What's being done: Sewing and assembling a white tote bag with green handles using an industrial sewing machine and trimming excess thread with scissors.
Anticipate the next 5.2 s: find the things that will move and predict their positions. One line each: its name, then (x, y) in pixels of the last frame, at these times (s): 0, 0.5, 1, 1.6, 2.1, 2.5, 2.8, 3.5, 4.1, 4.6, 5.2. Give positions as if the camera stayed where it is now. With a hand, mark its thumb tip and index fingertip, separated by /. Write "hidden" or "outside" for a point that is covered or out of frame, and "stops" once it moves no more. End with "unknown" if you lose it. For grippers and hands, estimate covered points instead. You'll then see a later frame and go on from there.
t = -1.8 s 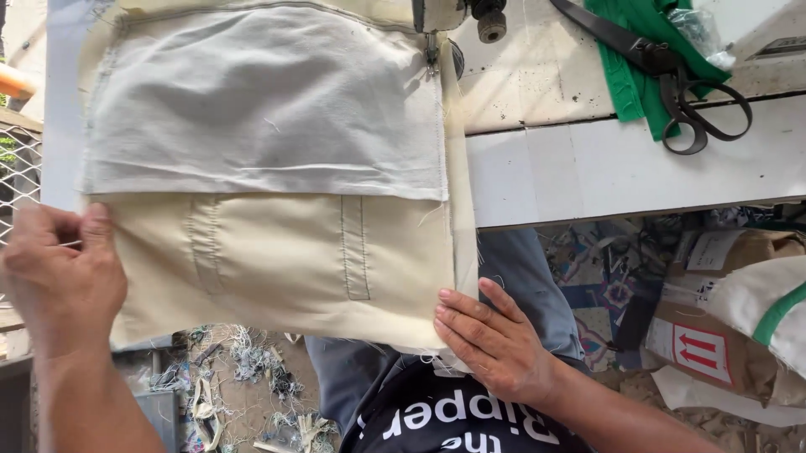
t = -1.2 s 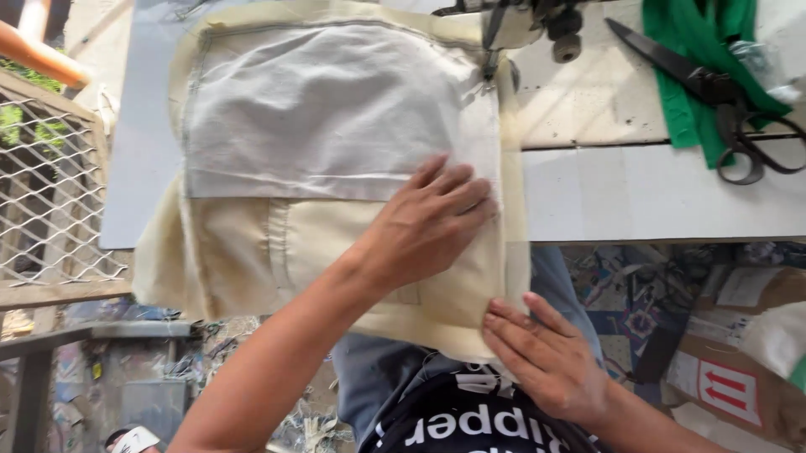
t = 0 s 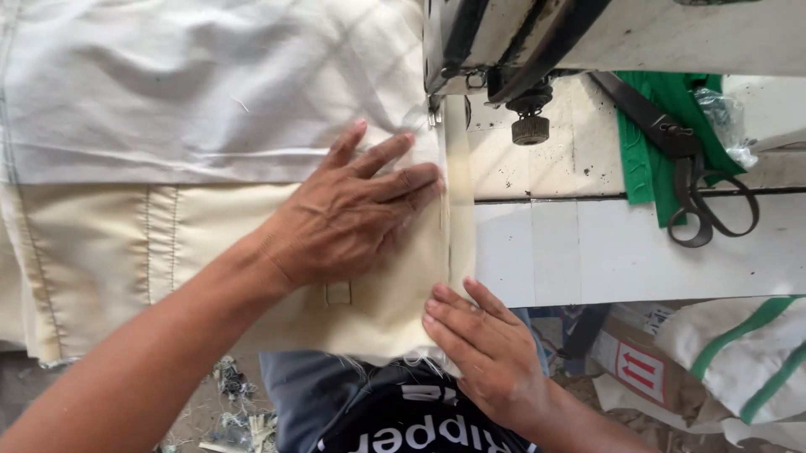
cream and white tote bag with green handles: (227, 170) (272, 134) (212, 105) (205, 114) (192, 148) (197, 141) (212, 119) (216, 121) (216, 134) (213, 124) (237, 118)
left hand: (394, 208)/(444, 179) (411, 152)/(427, 139) (445, 251)/(438, 164) (405, 273)/(409, 249) (320, 313)/(277, 296) (420, 267)/(414, 257) (411, 268)/(431, 240) (371, 345)/(423, 246) (400, 297)/(428, 245) (392, 284)/(428, 250) (410, 208)/(423, 179)
right hand: (461, 343)/(427, 320) (461, 273)/(419, 257) (451, 232)/(427, 211) (420, 298)/(432, 248) (426, 288)/(432, 252) (427, 294)/(432, 255) (441, 299)/(451, 258) (441, 323)/(444, 269) (437, 332)/(449, 270) (422, 353)/(445, 277) (419, 279)/(442, 199)

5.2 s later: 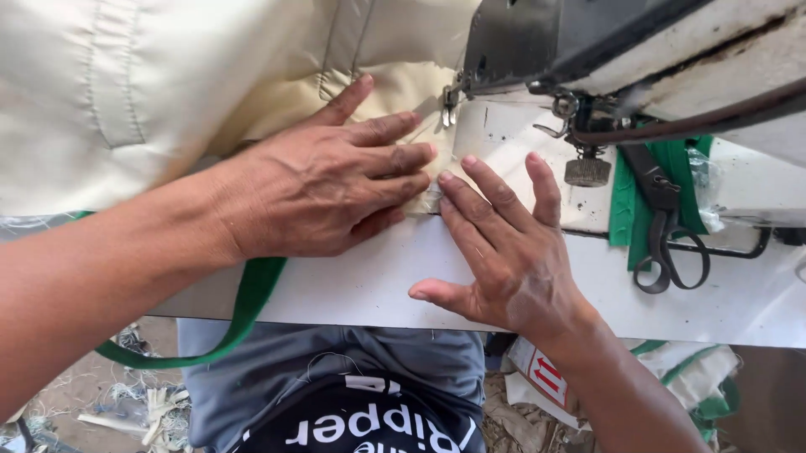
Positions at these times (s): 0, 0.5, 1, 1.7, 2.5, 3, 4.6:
cream and white tote bag with green handles: (214, 50) (207, 27) outside outside outside outside outside
left hand: (410, 209)/(428, 178) (412, 141)/(436, 115) (411, 113)/(440, 103) (414, 93)/(444, 84) (418, 105)/(438, 84) (446, 113)/(455, 86) (393, 101)/(373, 16)
right hand: (409, 293)/(443, 205) (487, 274)/(515, 197) (702, 251)/(755, 267) (730, 252)/outside outside outside outside

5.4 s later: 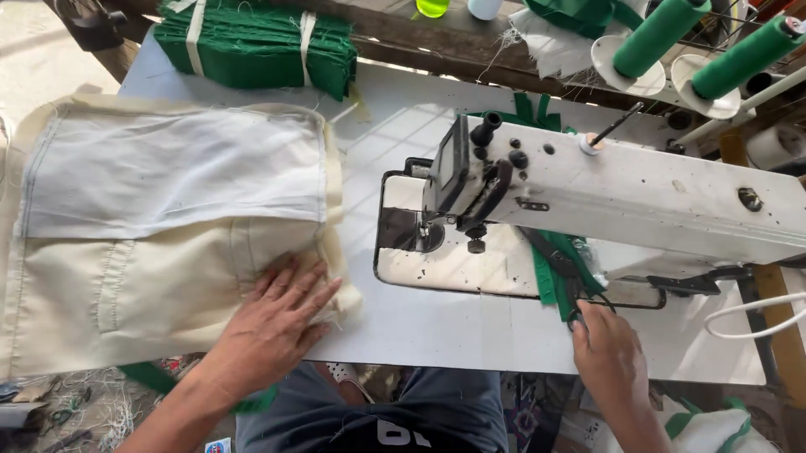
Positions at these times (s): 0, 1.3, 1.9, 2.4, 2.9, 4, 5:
cream and white tote bag with green handles: (174, 229) (170, 262) (204, 345) (205, 304) (166, 333) outside (196, 216)
large black scissors: (564, 268) hidden (541, 277) (519, 286) stops
left hand: (331, 328)/(339, 280) (311, 343)/(296, 330) (162, 275)/(150, 270) (170, 262)/(155, 209) (147, 267)/(132, 272) outside (339, 226)/(366, 206)

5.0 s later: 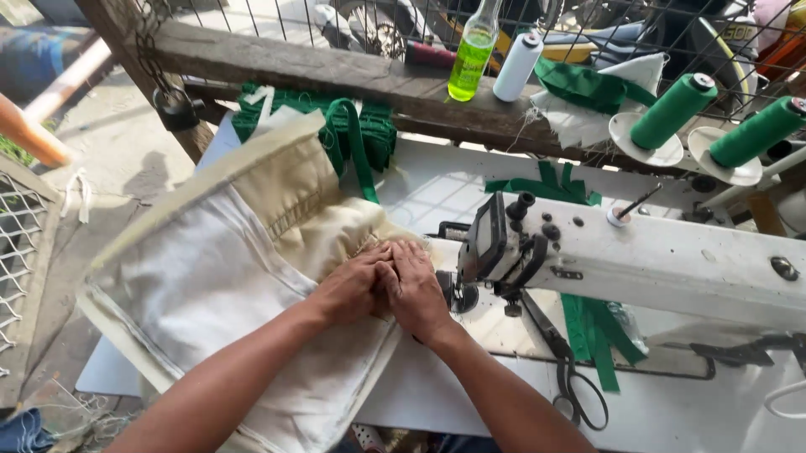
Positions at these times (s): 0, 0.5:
cream and white tote bag with green handles: (252, 277) (269, 193)
left hand: (377, 287)/(402, 267) (502, 61)/outside
right hand: (377, 266)/(391, 244) (367, 275)/(372, 264)

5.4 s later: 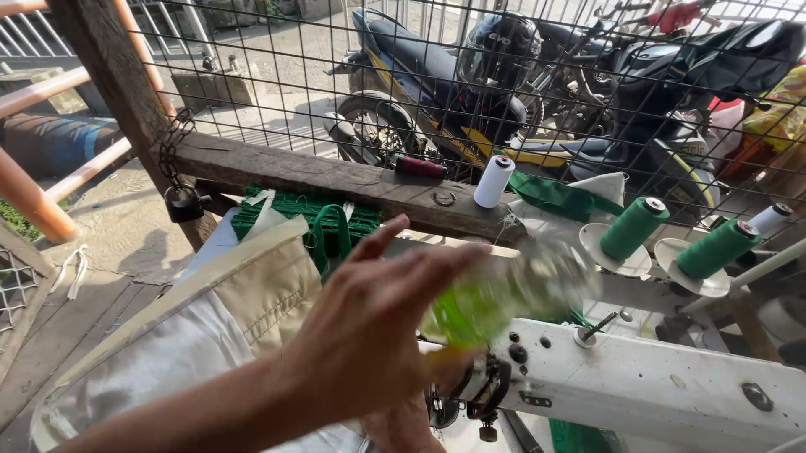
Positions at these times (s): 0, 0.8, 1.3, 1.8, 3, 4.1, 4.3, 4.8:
cream and white tote bag with green handles: hidden (244, 310) (250, 310) (216, 400) (231, 403) (241, 376) (236, 367) (233, 389)
glass bottle of green soda: (497, 299) (420, 151) (413, 177) stops
left hand: (488, 354)/(489, 258) (435, 171)/(417, 135) (400, 241)/(394, 210) unknown

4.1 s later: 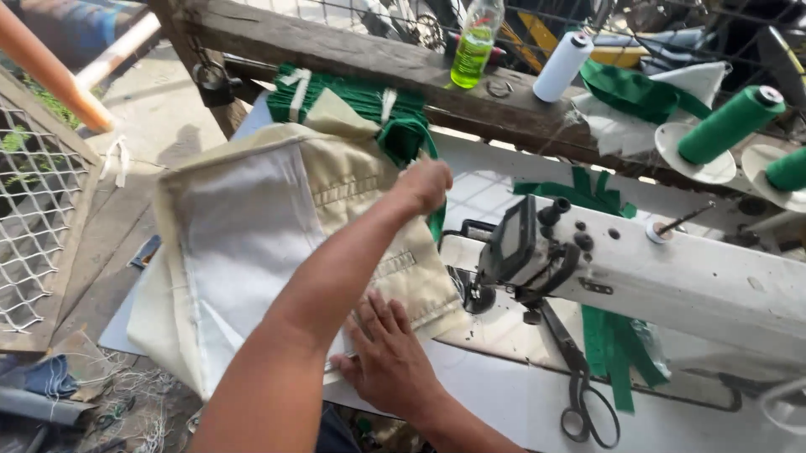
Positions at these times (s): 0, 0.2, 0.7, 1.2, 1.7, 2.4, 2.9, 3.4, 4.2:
cream and white tote bag with green handles: (296, 245) (291, 238) (290, 257) (292, 262) (287, 258) (278, 275) (280, 276) (280, 285) (283, 277)
large black scissors: (572, 359) (572, 359) (572, 359) (572, 359) (572, 359) (572, 359) (578, 358) (549, 381) (496, 422)
left hand: (434, 183)/(446, 188) (456, 161)/(467, 140) (363, 360)/(369, 313) (435, 341)/(434, 310) (466, 332)/(466, 316) (401, 367)/(414, 331) (436, 383)/(420, 369) (419, 372)/(425, 365) (418, 375)/(424, 366)
right hand: (334, 358)/(345, 318) (331, 359)/(344, 315) (370, 372)/(381, 320) (478, 332)/(504, 304) (490, 308)/(500, 317) (478, 387)/(510, 330) (592, 433)/(596, 383) unknown

